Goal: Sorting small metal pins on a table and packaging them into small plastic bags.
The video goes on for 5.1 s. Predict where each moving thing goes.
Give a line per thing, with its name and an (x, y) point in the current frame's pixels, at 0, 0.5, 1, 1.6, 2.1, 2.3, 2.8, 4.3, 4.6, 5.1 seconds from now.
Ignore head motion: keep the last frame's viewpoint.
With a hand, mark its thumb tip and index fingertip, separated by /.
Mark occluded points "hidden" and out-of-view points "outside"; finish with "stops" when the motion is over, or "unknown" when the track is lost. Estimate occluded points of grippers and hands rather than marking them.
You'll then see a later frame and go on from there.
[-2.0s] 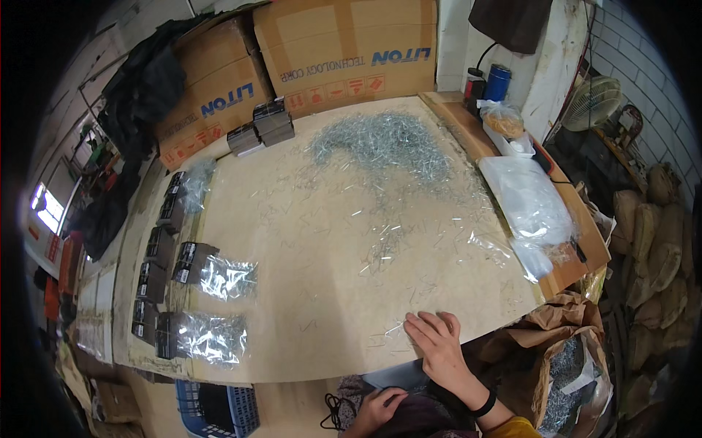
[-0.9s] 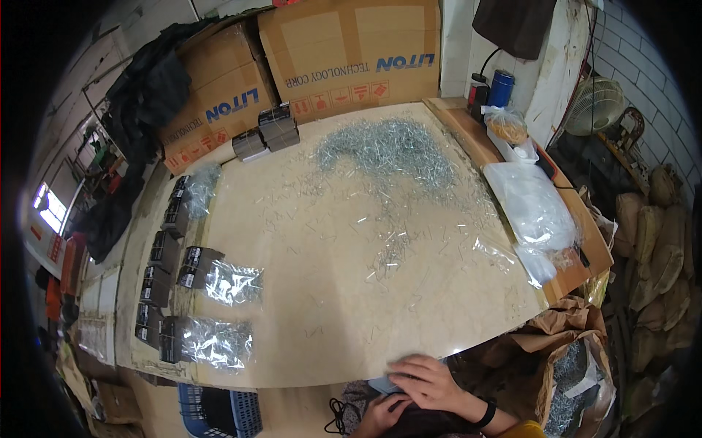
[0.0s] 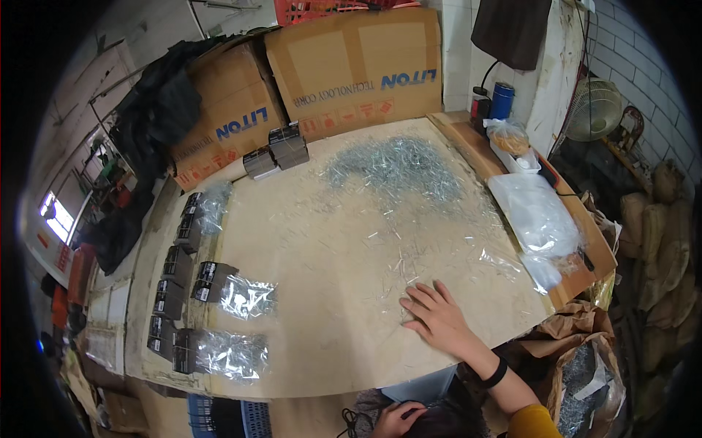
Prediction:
small bunch of metal pins: (408, 287) (422, 336) (422, 346) (422, 349) hidden hidden hidden hidden hidden hidden
right hand: (406, 330)/(402, 303) (440, 366)/(420, 350) (441, 357)/(415, 354) (439, 381)/(415, 378) (416, 407)/(400, 375) (397, 375)/(390, 335) (396, 387)/(390, 341) (431, 371)/(423, 345) (448, 339)/(429, 320) (460, 349)/(441, 328)

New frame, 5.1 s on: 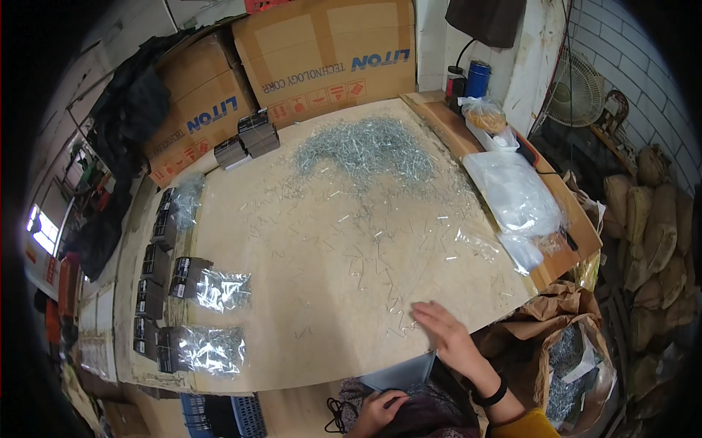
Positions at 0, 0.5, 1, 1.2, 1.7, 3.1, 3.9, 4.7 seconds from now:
right hand: (437, 334)/(415, 313) (460, 290)/(449, 264) (426, 358)/(395, 348) (426, 345)/(403, 336) (408, 299)/(401, 279) (420, 374)/(400, 359) (425, 364)/(417, 348) (417, 400)/(413, 388)

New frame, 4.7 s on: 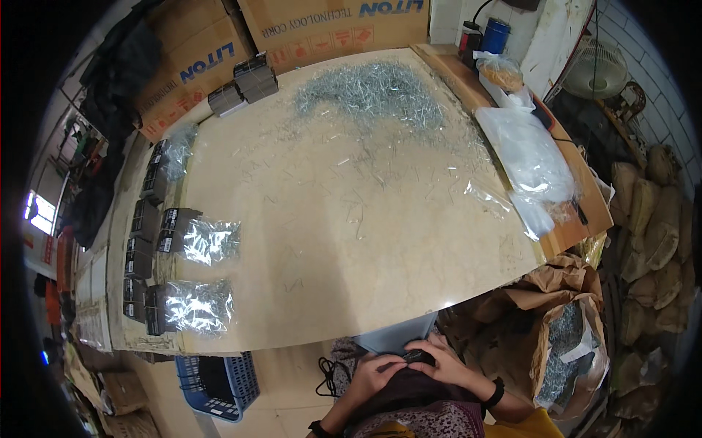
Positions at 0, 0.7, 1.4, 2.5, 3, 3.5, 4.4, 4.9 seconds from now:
small clear plastic bag of pins: (404, 358) (376, 340) (217, 300) (358, 304) (369, 306) (205, 308) stops
left hand: (401, 365)/(401, 361) (352, 343)/(346, 339) (219, 306)/(199, 292) (345, 310)/(318, 282) (331, 297)/(352, 287) (260, 300)/(251, 295) (307, 306)/(299, 298) (301, 308)/(298, 301)
right hand: (411, 366)/(407, 352) (416, 340)/(406, 324) (548, 205)/(553, 194) (367, 300)/(360, 282) (379, 280)/(377, 278) (510, 230)/(510, 219) (538, 188)/(548, 175) (534, 185)/(538, 187)

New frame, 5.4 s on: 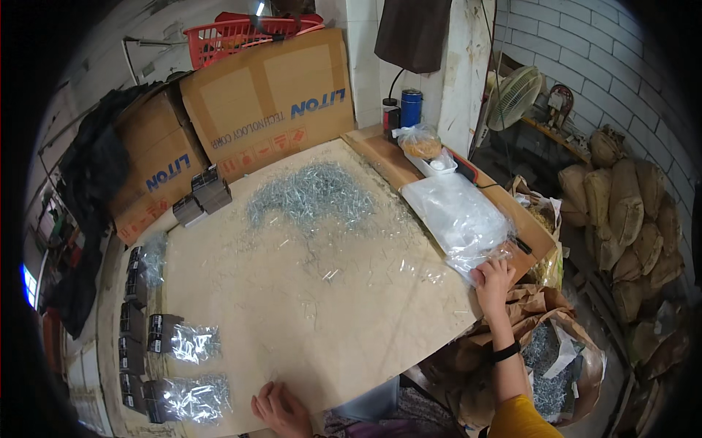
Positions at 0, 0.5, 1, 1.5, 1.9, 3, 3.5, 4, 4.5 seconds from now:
empty clear plastic bag: (483, 261) (448, 259) (437, 263) (382, 311) stops
left hand: (282, 391)/(279, 386) (282, 393)/(281, 388) (315, 395)/(311, 387) (386, 393)/(384, 388) (455, 421)/(451, 414) (342, 343)/(337, 342) (337, 361)/(337, 363) outside outside/(480, 434)
right hand: (471, 275)/(478, 269) (438, 271)/(437, 266) (432, 272)/(429, 271) (399, 339)/(392, 332) outside outside outside outside outside

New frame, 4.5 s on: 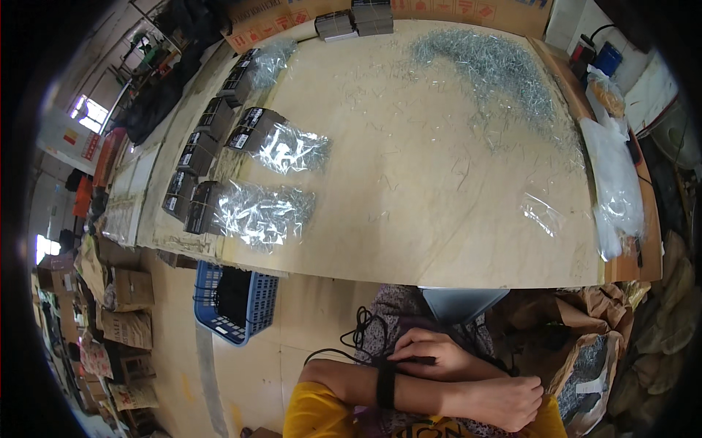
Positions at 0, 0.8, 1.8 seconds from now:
right hand: (401, 370)/(391, 359) (409, 372)/(403, 360) (406, 376)/(407, 366)

